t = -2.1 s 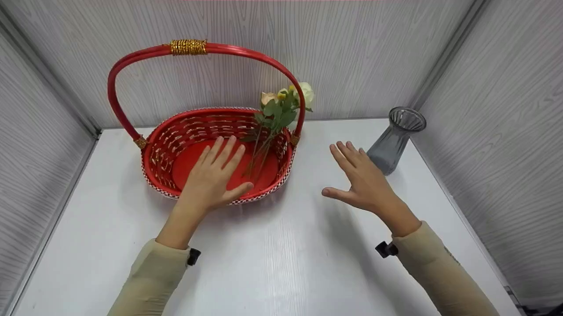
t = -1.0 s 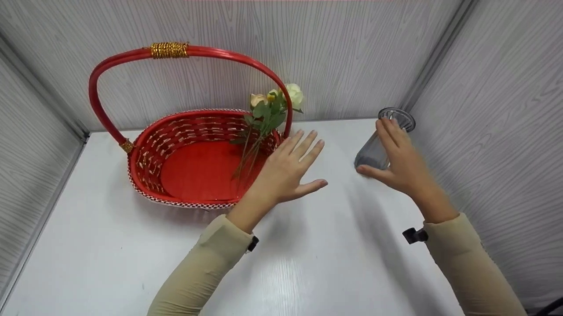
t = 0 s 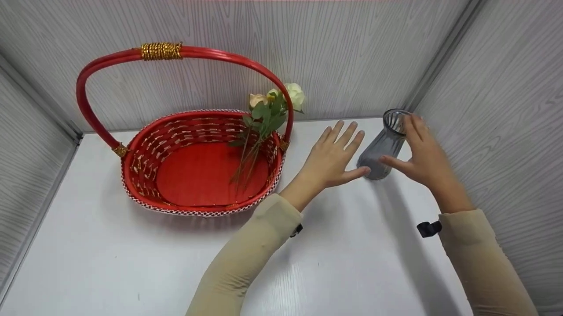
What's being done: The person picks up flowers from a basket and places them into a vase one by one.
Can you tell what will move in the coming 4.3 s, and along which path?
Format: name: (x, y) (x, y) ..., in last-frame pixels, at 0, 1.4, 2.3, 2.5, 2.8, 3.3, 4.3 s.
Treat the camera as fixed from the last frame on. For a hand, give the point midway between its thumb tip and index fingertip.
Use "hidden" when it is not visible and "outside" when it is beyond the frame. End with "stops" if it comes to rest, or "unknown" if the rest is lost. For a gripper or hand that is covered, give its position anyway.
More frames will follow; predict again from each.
gray glass vase: (384, 147) (384, 147) (382, 148) (381, 150) (377, 151) (370, 154) (356, 156)
right hand: (389, 134) (401, 125) (397, 124) (395, 126) (392, 128) (384, 130) (369, 133)

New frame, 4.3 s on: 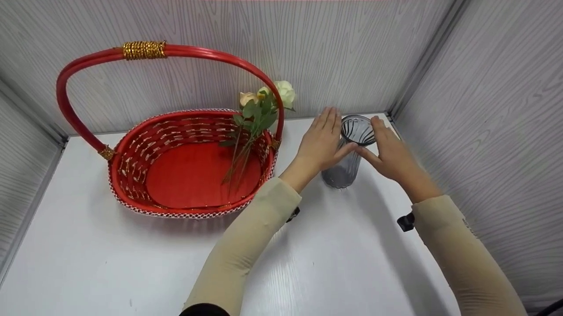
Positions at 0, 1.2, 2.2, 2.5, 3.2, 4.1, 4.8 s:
gray glass vase: (347, 154) (330, 156) (323, 157) stops
right hand: (360, 130) (342, 131) (335, 132) stops

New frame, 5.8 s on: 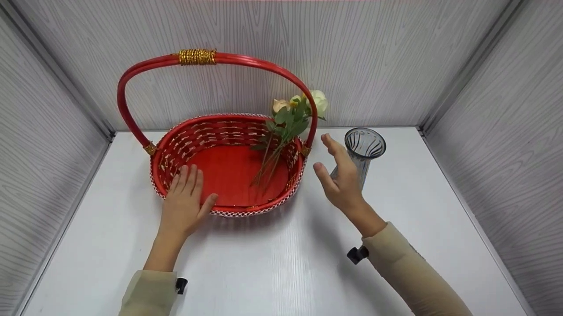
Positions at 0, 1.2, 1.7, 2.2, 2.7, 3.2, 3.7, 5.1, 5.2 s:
peach rose with stem: (273, 134) (273, 134) (273, 134) (273, 134) (268, 136) (267, 136) (266, 138) (260, 132) (260, 133)
right hand: (317, 144) (277, 130) (272, 134) (269, 137) (265, 141) (260, 145) (257, 147) stops

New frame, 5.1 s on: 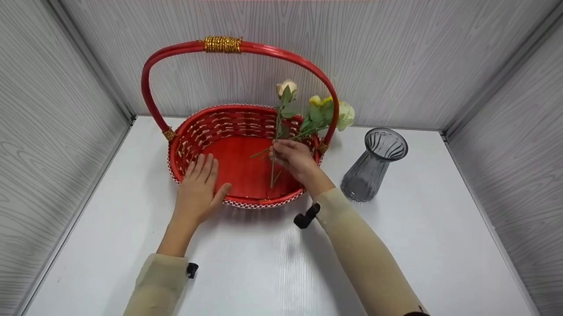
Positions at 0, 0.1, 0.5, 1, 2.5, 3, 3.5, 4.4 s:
peach rose with stem: (279, 126) (279, 127) (280, 133) (280, 135) (264, 131) (271, 121) (279, 125) (303, 146)
right hand: (270, 139) (270, 140) (271, 144) (272, 144) (264, 150) (270, 142) (279, 148) (307, 171)

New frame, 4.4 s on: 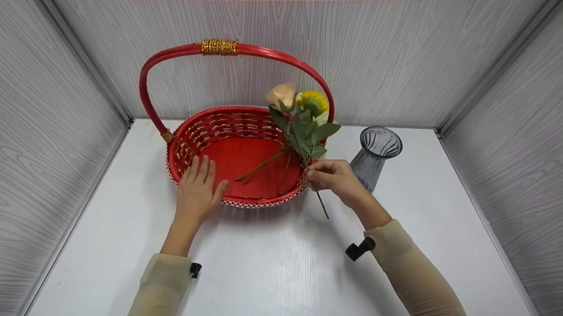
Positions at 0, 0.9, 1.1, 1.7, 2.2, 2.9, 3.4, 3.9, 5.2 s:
peach rose with stem: (300, 145) (343, 147) (363, 139) (424, 104) (452, 91) (435, 87) (406, 84) (403, 90) (377, 139)
right hand: (304, 170) (336, 176) (349, 168) (390, 132) (412, 112) (401, 110) (387, 112) (383, 119) (384, 129)

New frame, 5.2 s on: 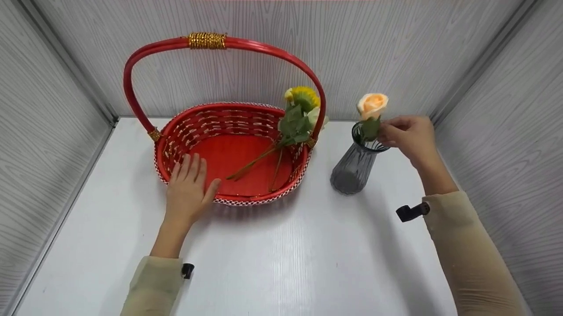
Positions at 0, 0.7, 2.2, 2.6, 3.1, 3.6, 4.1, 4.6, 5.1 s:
right hand: (376, 123) (353, 140) (264, 146) (262, 149) (268, 148) (268, 146) (268, 147) (264, 146) (263, 145)

